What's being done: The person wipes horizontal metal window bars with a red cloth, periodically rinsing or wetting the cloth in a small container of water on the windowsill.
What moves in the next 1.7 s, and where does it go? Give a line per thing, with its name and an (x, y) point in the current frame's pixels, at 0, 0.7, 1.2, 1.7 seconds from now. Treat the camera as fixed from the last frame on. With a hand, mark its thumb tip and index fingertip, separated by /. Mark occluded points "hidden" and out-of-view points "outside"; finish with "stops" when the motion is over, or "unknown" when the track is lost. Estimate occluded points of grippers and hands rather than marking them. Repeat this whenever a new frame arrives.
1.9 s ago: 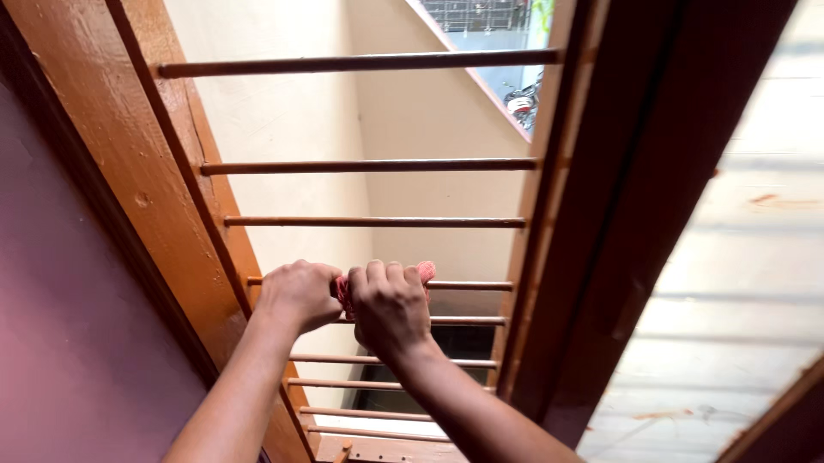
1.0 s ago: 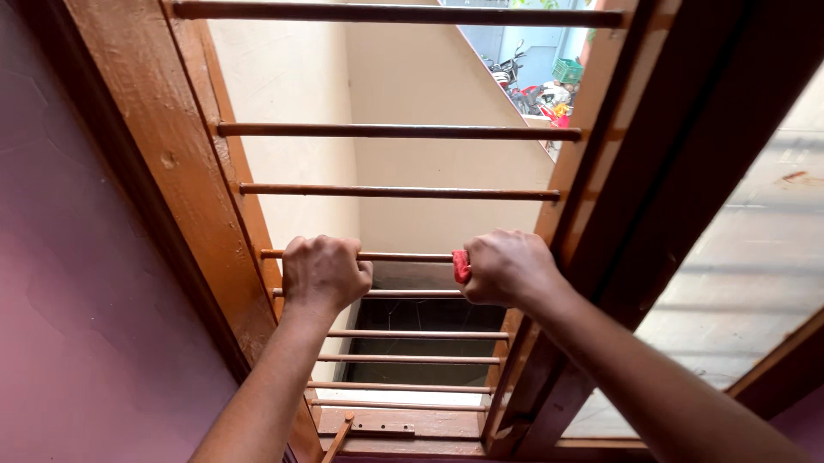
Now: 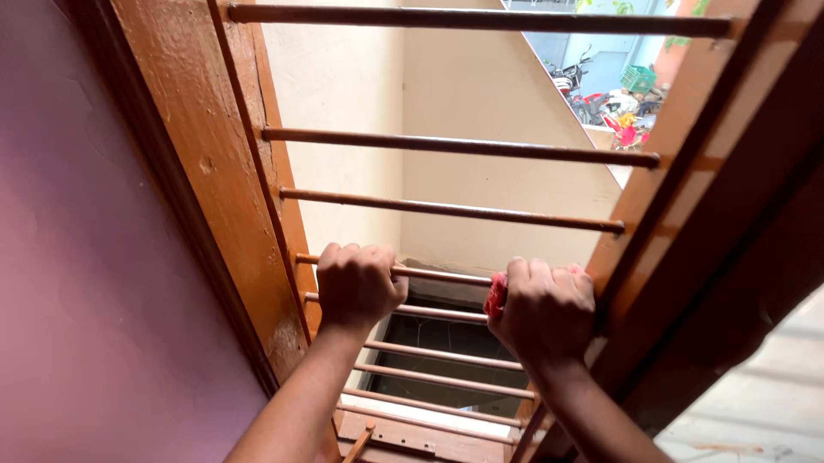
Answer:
red cloth: (502, 295) (408, 283) (512, 294) (547, 238)
right hand: (512, 274)/(523, 291) (432, 283)/(432, 275) (519, 288)/(526, 267) (536, 316)/(533, 299)

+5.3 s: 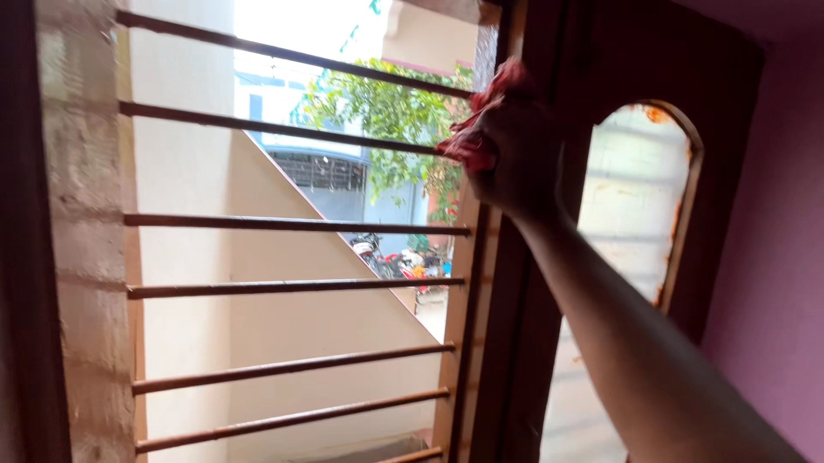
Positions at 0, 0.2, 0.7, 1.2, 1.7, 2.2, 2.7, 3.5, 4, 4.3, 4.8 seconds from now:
red cloth: (484, 122) (480, 204) (460, 350) (489, 161) (476, 238) (500, 22) (499, 58) (473, 249) (456, 345) (405, 433) (310, 461)
left hand: outside/(285, 436) (298, 461)/(290, 432) (298, 307)/(273, 273) (301, 340)/(246, 332) (295, 299)/(238, 346) (295, 288)/(246, 338) (254, 297)/(238, 322) (258, 285)/(249, 310) (283, 280)/(248, 260) (298, 416)/(264, 350) outside/(263, 426)
right hand: (455, 145)/(479, 146) (460, 218)/(475, 227) (459, 377)/(453, 359) (476, 201)/(505, 128) (465, 274)/(487, 203) (469, 64)/outside (462, 112)/(518, 35) (452, 274)/(482, 234) (442, 375)/(457, 331) (408, 451)/(419, 393) outside

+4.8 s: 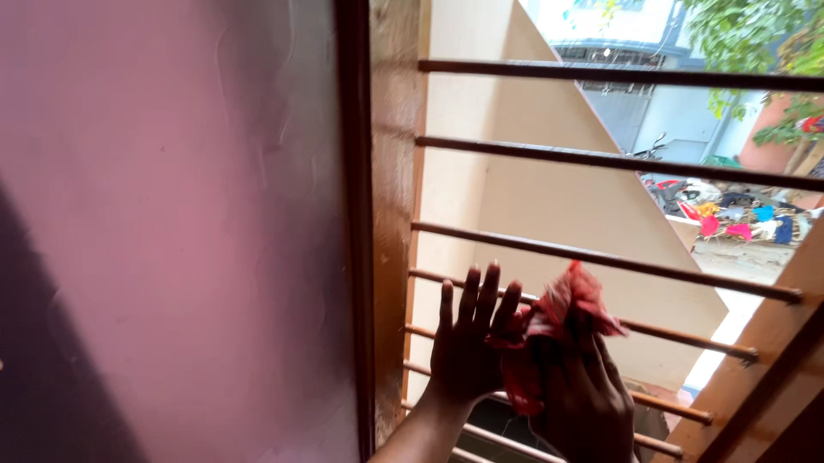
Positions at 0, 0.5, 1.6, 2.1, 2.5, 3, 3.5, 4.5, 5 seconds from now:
red cloth: (554, 328) (436, 253) (496, 363) (405, 329) (437, 291) (410, 320) (405, 308) (592, 384) (525, 351)
left hand: (539, 347)/(515, 282) (509, 440)/(483, 366) (501, 455)/(479, 366) (507, 458)/(482, 382) outside/(480, 376) (495, 459)/(463, 387) outside/(458, 401) (486, 462)/(480, 373) (493, 462)/(485, 368)
right hand: (531, 368)/(545, 329) (429, 289)/(434, 245) (504, 355)/(517, 349) (412, 324)/(424, 326) (443, 300)/(426, 278) (427, 355)/(417, 305) (427, 350)/(407, 294) (622, 393)/(627, 390) (552, 363)/(556, 357)

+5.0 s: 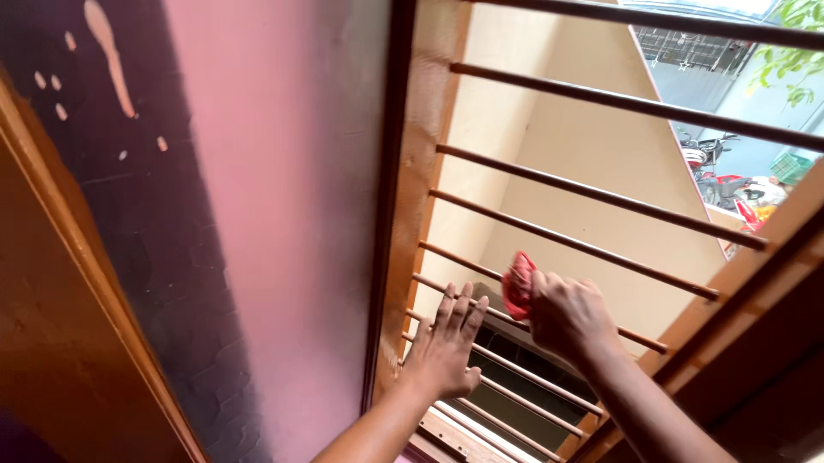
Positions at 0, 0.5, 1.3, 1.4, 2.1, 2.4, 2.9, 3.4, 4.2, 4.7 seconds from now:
red cloth: (519, 287) (428, 283) (487, 332) (502, 339) (427, 297) (417, 281) (466, 319) (569, 365) (457, 298) (567, 362)
left hand: (476, 372)/(481, 295) (449, 376)/(435, 326) (438, 333)/(442, 335) (438, 328)/(444, 333) (439, 317)/(436, 305) (445, 335)/(448, 330) (444, 327)/(440, 322) (456, 337)/(445, 337) (442, 313)/(440, 310) (456, 345)/(432, 338)
right hand: (541, 298)/(546, 295) (430, 302)/(433, 266) (502, 328)/(512, 328) (518, 336)/(527, 336) (438, 313)/(448, 296) (419, 290)/(426, 263) (492, 319)/(496, 318) (596, 379)/(598, 335) (461, 304)/(469, 297) (590, 370)/(603, 347)

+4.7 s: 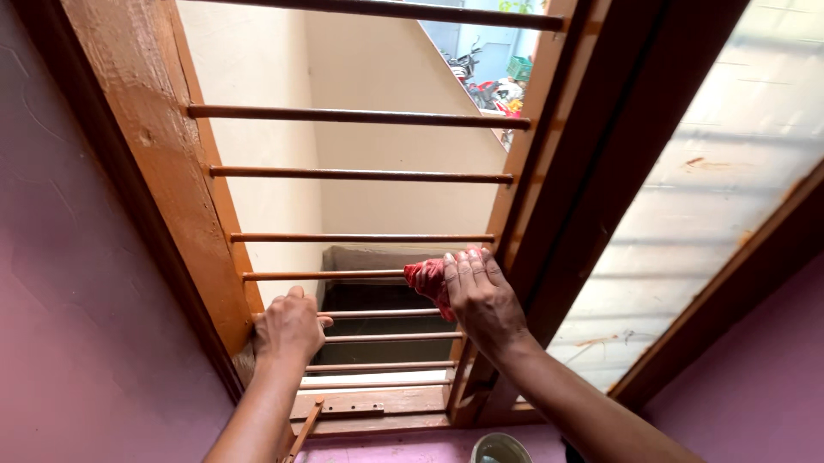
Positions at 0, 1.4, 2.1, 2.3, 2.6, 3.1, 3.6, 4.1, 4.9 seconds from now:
red cloth: (431, 284) (433, 304) (339, 332) (338, 329) (348, 327) (439, 292) (413, 328) (375, 347) (369, 344)
left hand: (330, 320)/(302, 326) (326, 317)/(308, 320) (310, 302)/(308, 304) (311, 308)/(305, 307) (315, 311)/(305, 311) (324, 320)/(303, 323) (335, 423)/(310, 368) (274, 400)/(290, 388) outside/(295, 462)
right hand: (451, 281)/(453, 257) (455, 281)/(441, 257) (312, 281)/(319, 279) (296, 280)/(307, 279) (334, 295)/(330, 273) (438, 315)/(438, 288) (429, 308)/(425, 303) (386, 315)/(375, 307) (358, 327)/(353, 310)

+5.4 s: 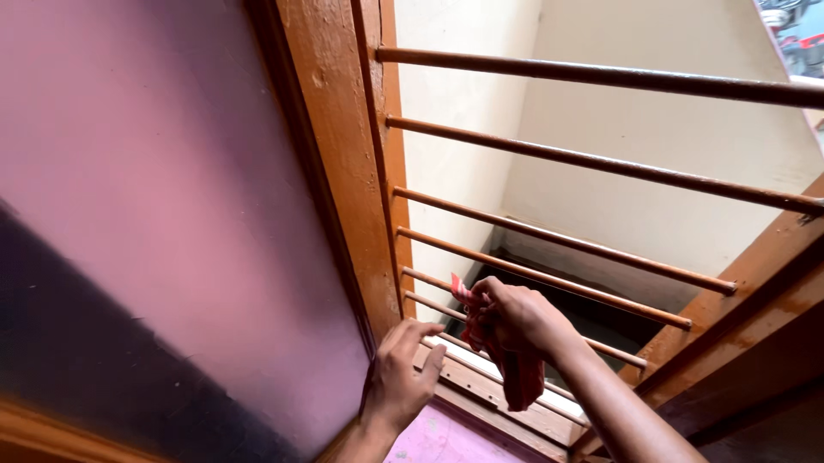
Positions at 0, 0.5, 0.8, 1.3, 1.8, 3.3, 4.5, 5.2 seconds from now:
red cloth: (502, 345) (503, 342) (505, 341) (438, 312) (454, 322) (474, 316) (502, 334) (469, 339)
left hand: (445, 341)/(442, 324) (406, 198)/(378, 189) (396, 193)/(369, 198) (402, 200)/(376, 203) (400, 203)/(373, 210) (407, 203)/(382, 202) (394, 195)/(367, 205) (382, 193)/(354, 194)
right hand: (482, 318)/(477, 292) (483, 319)/(479, 296) (485, 314)/(483, 293) (421, 290)/(431, 273) (456, 328)/(459, 279) (485, 301)/(499, 315) (510, 311)/(520, 323) (463, 325)/(469, 310)

